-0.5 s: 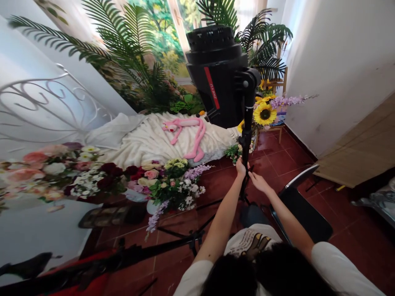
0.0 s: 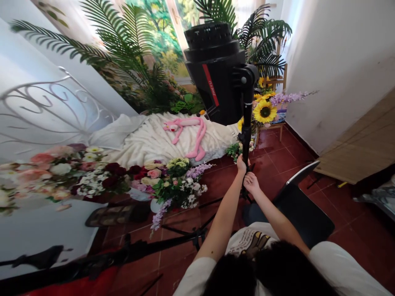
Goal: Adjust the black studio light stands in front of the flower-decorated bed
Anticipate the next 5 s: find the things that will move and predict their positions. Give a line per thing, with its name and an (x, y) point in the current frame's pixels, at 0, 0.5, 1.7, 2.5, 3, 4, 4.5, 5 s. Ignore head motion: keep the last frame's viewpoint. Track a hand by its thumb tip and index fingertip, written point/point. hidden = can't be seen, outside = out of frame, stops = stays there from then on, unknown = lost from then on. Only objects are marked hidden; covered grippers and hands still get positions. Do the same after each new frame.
black light stand with red-striped lamp: (246, 138) (241, 172) stops
black light stand with round reflector lamp: (120, 256) (120, 256) (57, 238) (53, 239) outside (33, 231) (34, 230) (28, 234)
right hand: (248, 173)/(253, 176) (243, 176)/(237, 175) (113, 241)/(121, 241) (125, 254)/(117, 250) outside (119, 239)/(113, 232) (106, 245)/(120, 240) (120, 248)/(131, 240)

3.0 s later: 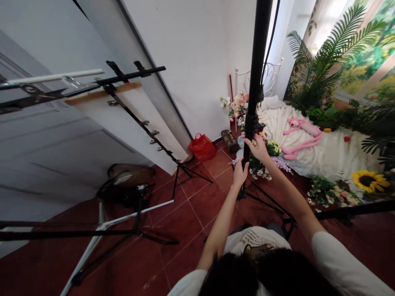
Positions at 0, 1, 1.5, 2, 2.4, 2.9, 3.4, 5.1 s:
black light stand with red-striped lamp: (349, 211) (349, 211) (349, 211) (349, 211) (349, 211) (349, 211) outside (387, 204)
black light stand with round reflector lamp: (251, 123) (248, 125) (250, 125) (250, 125) (246, 162) stops
left hand: (247, 164)/(245, 158) (247, 162)/(245, 157) (247, 161)/(246, 157) (247, 164)/(244, 158) (261, 183)/(255, 179) (344, 204)/(346, 202) (354, 208)/(350, 209) (344, 198)/(353, 208)
right hand: (244, 141)/(241, 137) (248, 154)/(250, 149) (246, 151)/(250, 155) (251, 158)/(251, 160) (273, 189)/(273, 189) (337, 216)/(334, 214) (350, 221)/(345, 221) (358, 201)/(376, 200)

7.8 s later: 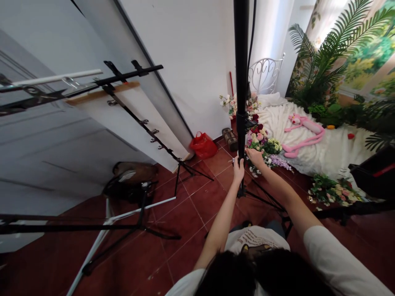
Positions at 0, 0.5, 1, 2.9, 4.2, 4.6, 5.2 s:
black light stand with red-striped lamp: (352, 210) (352, 210) (352, 210) (352, 210) (376, 206) (378, 205) (386, 201)
black light stand with round reflector lamp: (241, 123) (242, 123) (242, 126) (244, 129) (245, 158) stops
right hand: (245, 151)/(246, 154) (244, 150)/(245, 153) (241, 153)/(240, 144) unknown

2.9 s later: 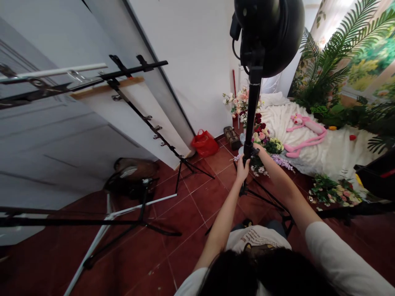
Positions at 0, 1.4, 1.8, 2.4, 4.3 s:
black light stand with red-striped lamp: (352, 210) (380, 206) (383, 205) (391, 202) outside
black light stand with round reflector lamp: (250, 127) (250, 157) stops
left hand: (248, 159)/(247, 154) (349, 205)/(347, 211) (349, 204)/(346, 211) (347, 200)/(351, 205) (363, 210)/(360, 212)

